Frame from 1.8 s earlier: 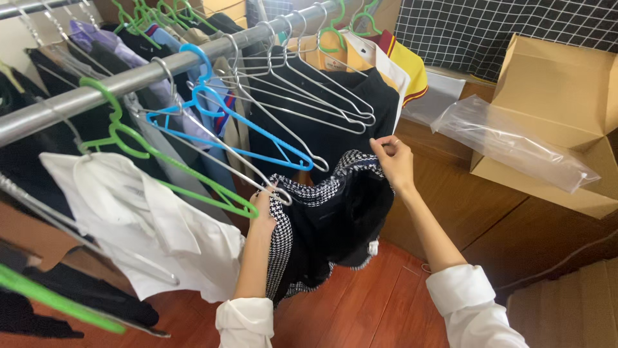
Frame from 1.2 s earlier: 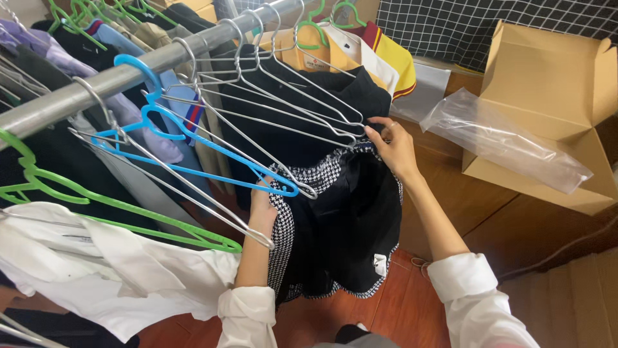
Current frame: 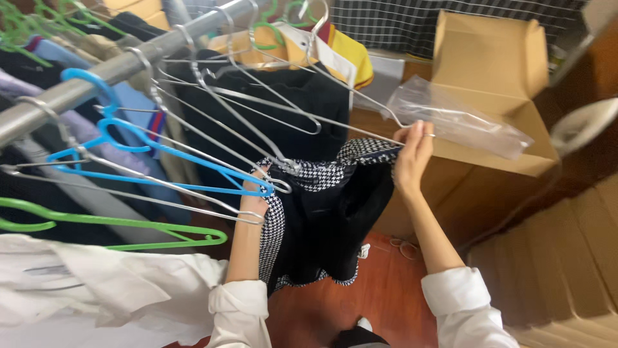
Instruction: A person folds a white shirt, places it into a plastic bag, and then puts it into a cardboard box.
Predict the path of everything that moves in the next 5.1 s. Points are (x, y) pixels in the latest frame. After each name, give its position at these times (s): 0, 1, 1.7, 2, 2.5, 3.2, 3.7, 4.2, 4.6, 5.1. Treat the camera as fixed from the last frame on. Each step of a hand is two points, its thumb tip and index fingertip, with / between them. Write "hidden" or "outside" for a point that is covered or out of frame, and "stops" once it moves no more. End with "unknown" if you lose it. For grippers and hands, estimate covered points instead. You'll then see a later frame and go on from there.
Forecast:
black and white houndstooth jacket: (323, 213) (474, 261) (470, 291) (480, 276) (494, 279) (459, 266) (441, 258) (446, 262) (454, 276) (440, 251)
white wire hanger: (323, 97) (510, 199) (488, 235) (494, 232) (551, 227) (471, 209) (448, 207) (411, 204) (456, 221) (450, 199)
left hand: (272, 162)/(269, 162) (407, 209)/(398, 199) (356, 247)/(353, 237) (396, 249)/(380, 231) (436, 208)/(420, 185) (423, 211)/(404, 208) (405, 202)/(388, 204) (371, 196)/(363, 202) (413, 220)/(394, 218) (423, 204)/(411, 212)
right hand: (423, 127)/(408, 133) outside outside outside outside (540, 238)/(555, 193) (521, 222)/(525, 207) (550, 218)/(546, 211) (527, 198)/(530, 198) (497, 222)/(504, 220)

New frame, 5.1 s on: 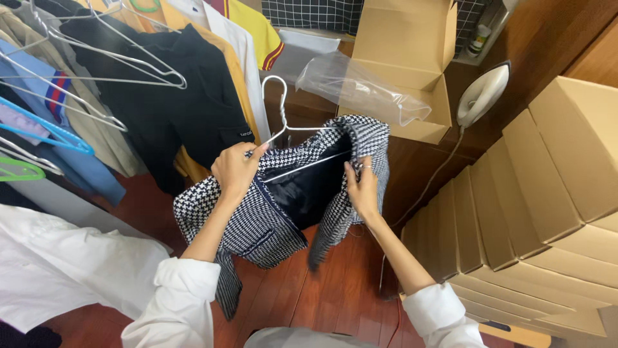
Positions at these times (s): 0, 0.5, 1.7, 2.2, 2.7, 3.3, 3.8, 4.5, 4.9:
black and white houndstooth jacket: (290, 193) (284, 182) (297, 206) (283, 217) (296, 213) (293, 209) (286, 181) (242, 137) (222, 128)
white wire hanger: (292, 143) (296, 130) (278, 164) (276, 169) (289, 175) (294, 152) (270, 119) (197, 54) (174, 47)
left hand: (265, 147)/(259, 156) (268, 140)/(258, 144) (252, 164)/(246, 166) (248, 167)/(247, 165) (253, 173)/(259, 172) (266, 148)/(249, 140) (263, 136)/(258, 134) (162, 53)/(147, 49) (145, 55)/(141, 57)
right hand: (348, 168)/(356, 167) (368, 146)/(376, 143) (396, 155)/(386, 160) (365, 171)/(368, 167) (377, 163)/(375, 169) (348, 176)/(353, 170) (325, 147)/(331, 143) (258, 85)/(266, 82) (231, 76)/(239, 73)

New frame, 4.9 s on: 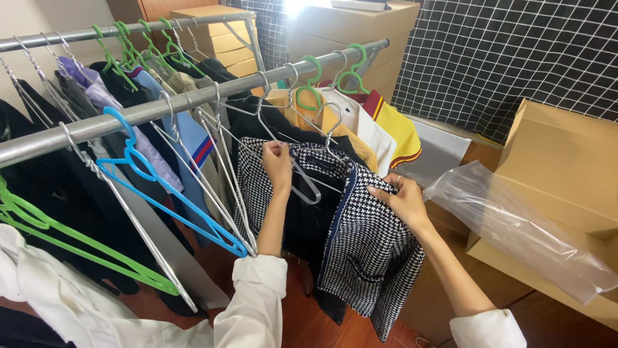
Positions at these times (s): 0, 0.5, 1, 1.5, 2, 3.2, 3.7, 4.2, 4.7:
black and white houndstooth jacket: (330, 224) (304, 215) (281, 190) (298, 194) (363, 227) stops
white wire hanger: (324, 158) (286, 142) (259, 118) (268, 120) (292, 119) hidden hidden hidden hidden
clear plastic zip bag: (517, 230) (517, 230) (517, 230) (517, 230) (517, 230) (507, 218) (503, 218) (498, 230) (494, 228)
left hand: (287, 147)/(283, 148) (237, 162)/(242, 161) (243, 157)/(236, 156) (257, 152)/(243, 148) (395, 183)/(393, 183) (572, 259)/(563, 280) (578, 281)/(569, 296) (539, 299)/(539, 312) (513, 278)/(516, 291)
right hand: (370, 192)/(378, 189) (323, 177)/(332, 177) (290, 149)/(299, 151) (312, 160)/(324, 149) (449, 214)/(447, 209) (609, 281)/(569, 288) (581, 279)/(566, 293) (552, 306)/(541, 319) (537, 284)/(528, 297)

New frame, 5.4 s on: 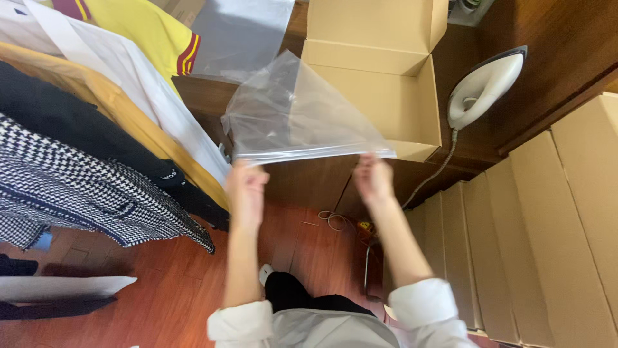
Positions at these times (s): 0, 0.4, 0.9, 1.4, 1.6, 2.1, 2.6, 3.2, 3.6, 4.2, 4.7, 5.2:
clear plastic zip bag: (297, 116) (304, 114) (305, 122) (344, 136) (353, 134) (357, 139) (353, 144) (347, 147) (345, 149) (345, 155) (343, 160) (334, 129)
left hand: (248, 165)/(250, 169) (267, 156)/(276, 154) (292, 166)/(299, 163) (245, 157)/(244, 174) (251, 159)/(249, 170) (273, 165)/(270, 178) (260, 168)/(260, 175) (252, 167)/(244, 178) (255, 170)/(253, 174) (252, 167)/(251, 179) (264, 125)/(267, 133) (257, 90)/(262, 96)
right hand: (365, 153)/(366, 158) (399, 139)/(376, 152) (339, 164)/(348, 155) (425, 184)/(421, 170) (445, 178)/(452, 167) (441, 179)/(444, 182) (443, 183)/(444, 188) (442, 177)/(439, 183) (437, 187)/(430, 196) (432, 197)/(431, 198) (438, 163)/(434, 166) (419, 121)/(420, 118)

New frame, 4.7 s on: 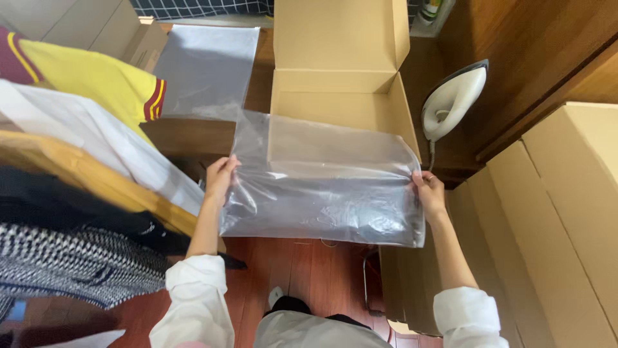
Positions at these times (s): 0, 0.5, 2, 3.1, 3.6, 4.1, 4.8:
clear plastic zip bag: (323, 181) (311, 153) (203, 58) (197, 62) (205, 74) (204, 78) (198, 76)
left hand: (238, 156)/(242, 163) (226, 123)/(233, 127) (141, 77)/(144, 77) (128, 99)/(125, 89) (178, 103)/(175, 111) (185, 107)/(186, 116) (166, 113)/(147, 102)
right hand: (416, 172)/(413, 176) (392, 135)/(393, 131) (322, 7)/(317, 2) (269, 25)/(268, 26) (239, 66)/(243, 58) (231, 86)/(245, 80) (228, 84)/(234, 66)

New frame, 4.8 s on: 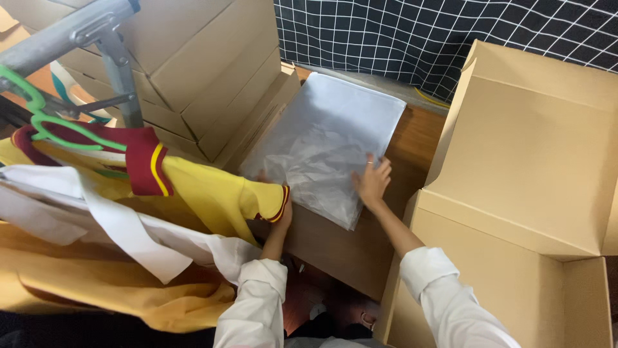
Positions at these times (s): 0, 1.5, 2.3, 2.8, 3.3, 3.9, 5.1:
cardboard box with hinged lid: (512, 224) (512, 224) (506, 217) (496, 207) (507, 232) (484, 298) (471, 270)
left hand: (277, 182)/(264, 173) (421, 128)/(419, 136) (443, 137)/(431, 148) (414, 167)/(406, 170) (407, 207)/(405, 185) (418, 201)/(416, 192) (403, 256)/(385, 235)
right hand: (355, 175)/(370, 156) (496, 176)/(490, 169) outside (591, 267)/(587, 257) outside outside outside/(580, 341)

